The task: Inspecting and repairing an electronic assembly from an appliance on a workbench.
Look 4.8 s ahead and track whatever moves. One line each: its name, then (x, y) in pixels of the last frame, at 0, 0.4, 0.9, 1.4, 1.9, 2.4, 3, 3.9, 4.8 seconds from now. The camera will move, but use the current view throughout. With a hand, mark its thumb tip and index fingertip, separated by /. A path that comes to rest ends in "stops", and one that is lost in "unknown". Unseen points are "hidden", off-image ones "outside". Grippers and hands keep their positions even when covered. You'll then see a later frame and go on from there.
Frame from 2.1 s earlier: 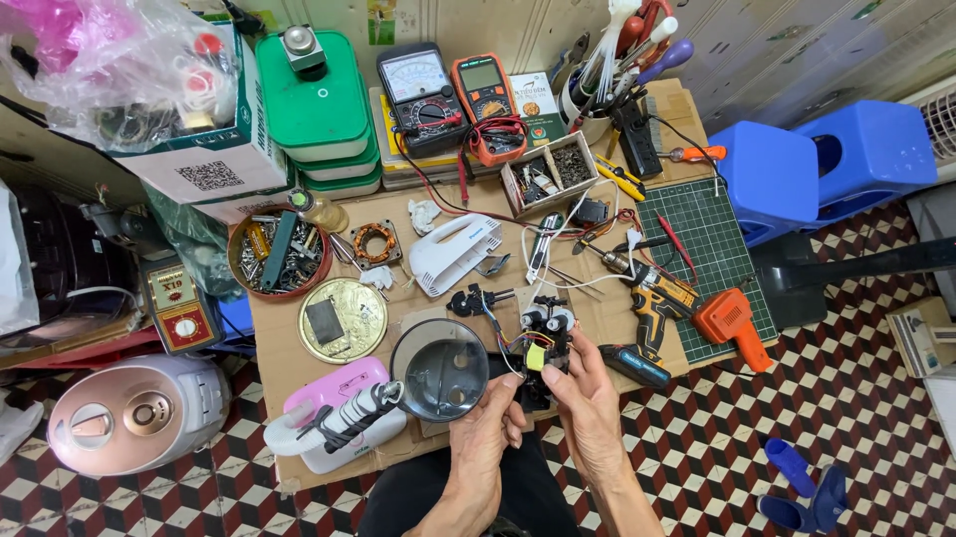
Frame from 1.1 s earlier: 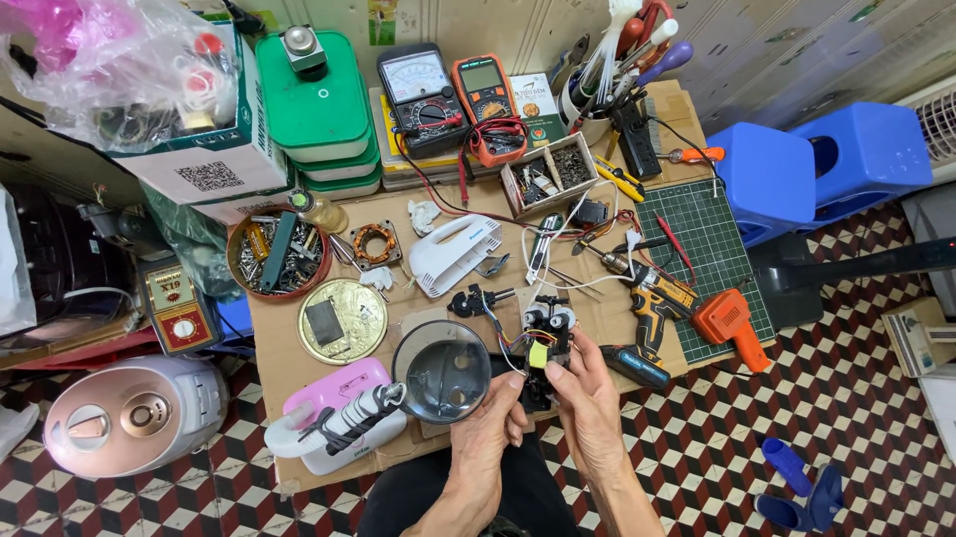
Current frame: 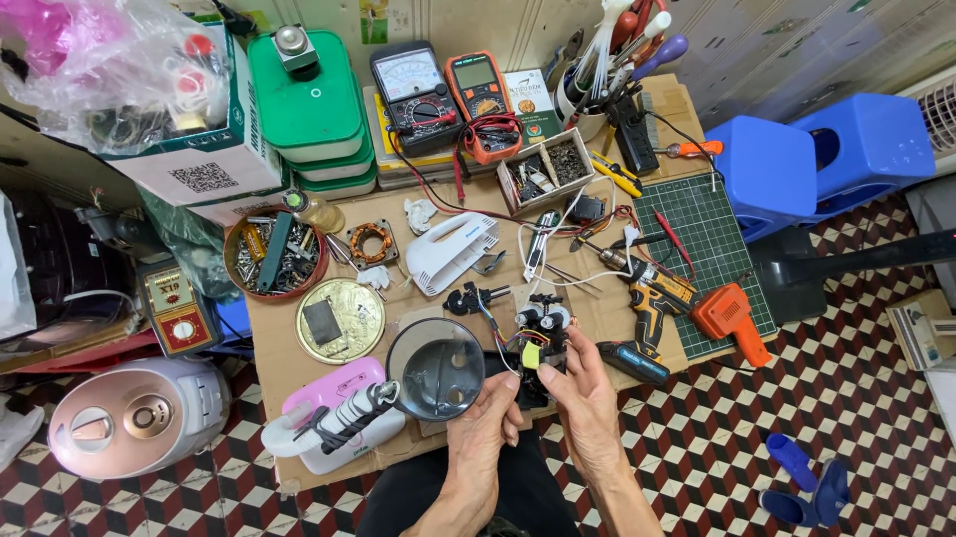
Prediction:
black mixer motor assembly with white gears: (539, 342) (538, 342) (535, 342) (534, 344) (533, 346) (530, 346) (528, 348) (528, 347) (519, 349)
left hand: (512, 380)/(521, 384) (511, 380)/(520, 385) (507, 381)/(518, 386) (502, 382)/(513, 384) (502, 381)/(513, 384) (502, 378)/(513, 389) (502, 378)/(515, 386) (491, 363)/(511, 359) (490, 358)/(510, 364)
right hand: (543, 370)/(558, 326) (541, 372)/(558, 325) (535, 374)/(557, 325) (531, 373)/(551, 325) (525, 374)/(550, 325) (520, 373)/(544, 325) (515, 373)/(543, 327) (516, 371)/(541, 323) (508, 375)/(530, 323)

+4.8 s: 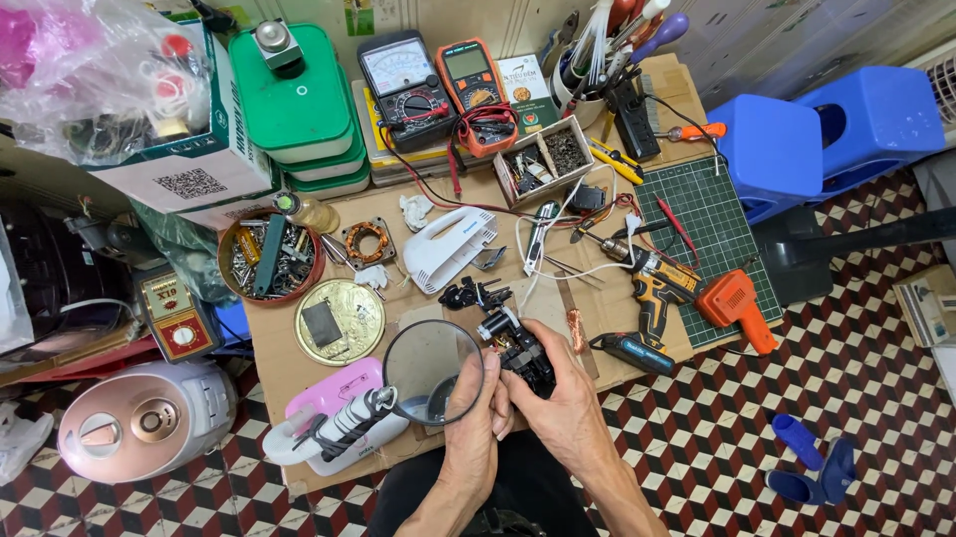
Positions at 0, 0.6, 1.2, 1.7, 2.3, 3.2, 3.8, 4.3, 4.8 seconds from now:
black mixer motor assembly with white gears: (517, 349) (517, 348) (515, 347) (514, 344) (518, 342) (550, 317) stops
left hand: (487, 359)/(508, 364) (486, 360)/(509, 363) (486, 367)/(503, 357) (490, 365)/(509, 360) (491, 362)/(512, 359) (493, 376)/(504, 363) (495, 375)/(508, 365) (498, 380)/(511, 368) (509, 382)/(518, 369)
right hand: (506, 376)/(527, 322) (506, 373)/(529, 321) (504, 379)/(532, 320) (504, 382)/(532, 321) (508, 380)/(537, 319) (577, 322)/(559, 304) (571, 314)/(552, 309) stops

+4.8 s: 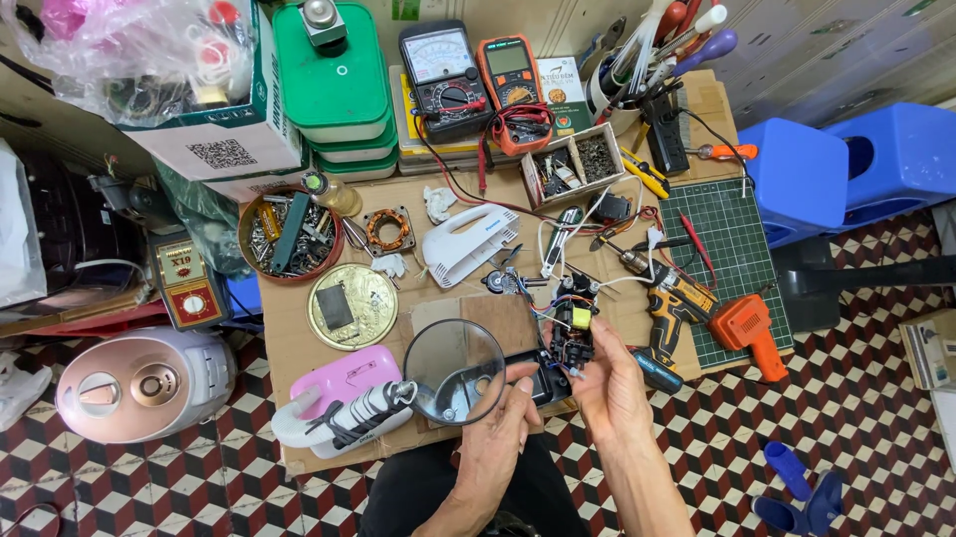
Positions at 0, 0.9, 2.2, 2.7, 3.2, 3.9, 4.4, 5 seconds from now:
black mixer motor assembly with white gears: (571, 328) (568, 325) (561, 337) (566, 338) (561, 333) (537, 335) (513, 345) (525, 346)
left hand: (527, 384)/(536, 371) (561, 380)/(533, 338) (578, 377)/(537, 327) (583, 374)/(541, 325) (580, 378)/(536, 324) (552, 349)/(528, 324) (511, 353)/(513, 336) (527, 355)/(506, 319)
right hand: (595, 323)/(581, 317) (586, 350)/(591, 307) (572, 369)/(584, 316) (575, 368)/(597, 328) (553, 377)/(595, 330) (579, 393)/(605, 328) (599, 360)/(585, 306) (602, 350)/(581, 322)

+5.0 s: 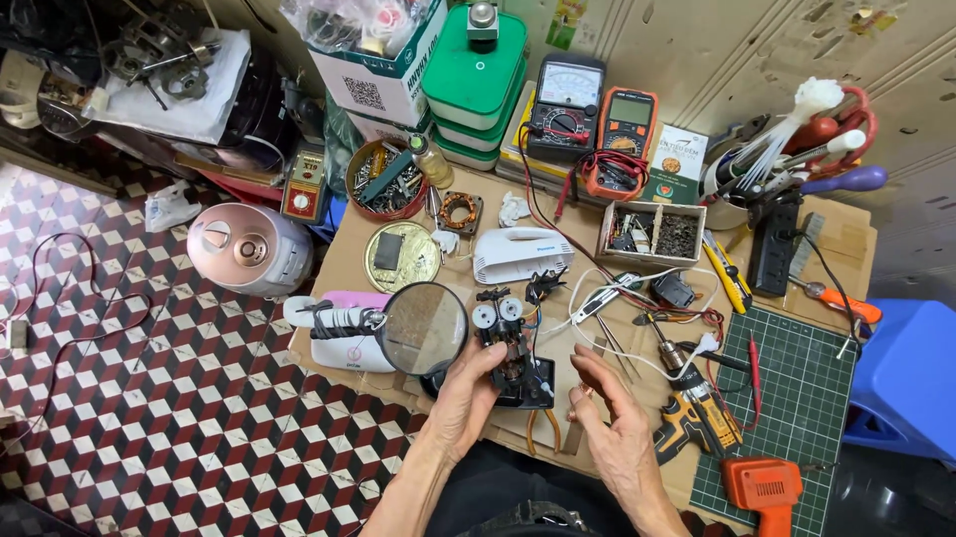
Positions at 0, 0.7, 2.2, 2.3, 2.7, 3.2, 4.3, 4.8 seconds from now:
black mixer motor assembly with white gears: (505, 343) (502, 332) hidden (536, 334) (521, 330) (524, 340) (522, 353) (523, 355)
clear bottle of yellowish oil: (432, 161) (432, 161) (446, 130) (462, 103) (679, 313) (636, 383) (620, 381) (620, 377)
right hand: (575, 393)/(573, 359) (602, 380)/(600, 351) (440, 153)/(466, 128) (459, 137)/(470, 111) (665, 349)/(680, 305) (633, 419)/(650, 352) (636, 415)/(628, 342) (639, 413)/(629, 335)

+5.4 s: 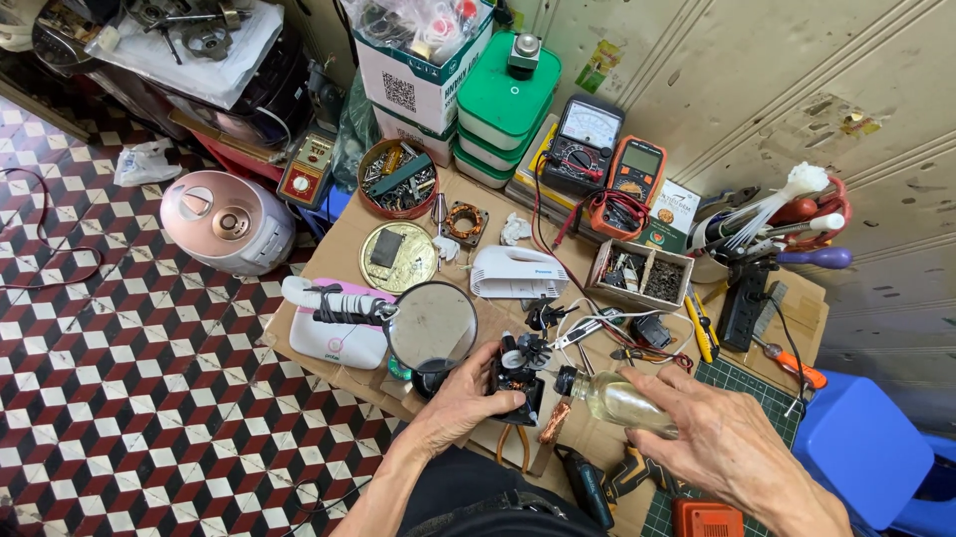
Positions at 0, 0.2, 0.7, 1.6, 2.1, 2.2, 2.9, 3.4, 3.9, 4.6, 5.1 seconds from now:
clear bottle of yellowish oil: (617, 400) (618, 400) (618, 399) (616, 396) (616, 391) (616, 390) (620, 384) (616, 388) (616, 389) (604, 418) (597, 410)
left hand: (520, 399)/(508, 343) (522, 398)/(504, 344) (520, 400)/(505, 346) (518, 396)/(507, 348) (519, 393)/(509, 348) (519, 393)/(510, 349) (520, 390)/(512, 350) (518, 390)/(512, 351) (518, 379)/(511, 348) stops
right hand: (635, 440)/(621, 366) (634, 440)/(622, 368) (636, 437)/(624, 361) (631, 433)/(621, 361) (632, 428)/(623, 357) (632, 427)/(623, 355) (636, 422)/(631, 349) (637, 425)/(628, 354) (617, 425)/(631, 363) (599, 453)/(623, 406) (596, 445)/(619, 398)

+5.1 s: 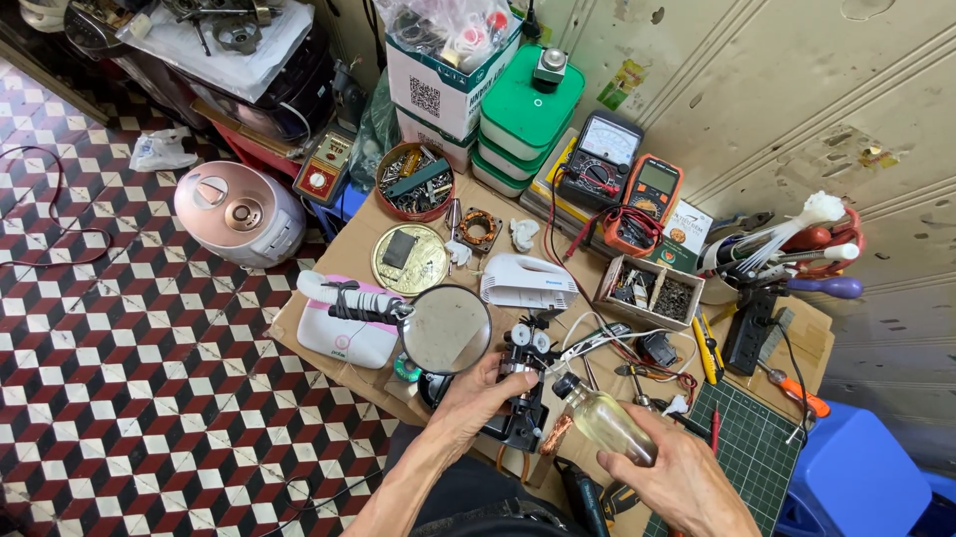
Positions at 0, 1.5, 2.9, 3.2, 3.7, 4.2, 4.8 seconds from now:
clear bottle of yellowish oil: (603, 421) (604, 406) (622, 450) (611, 449) (604, 449) (598, 445) (594, 445)
left hand: (531, 378)/(526, 362) (529, 381)/(517, 365) (515, 377)/(511, 355) (510, 382)/(514, 360) (508, 378)/(518, 359) (509, 381)/(511, 357) (511, 386)/(514, 357)
right hand: (602, 455)/(626, 410) (613, 438)/(625, 384) (623, 492)/(618, 418) (620, 488)/(620, 419) (615, 489)/(607, 420) (613, 485)/(606, 414) (617, 479)/(601, 410)

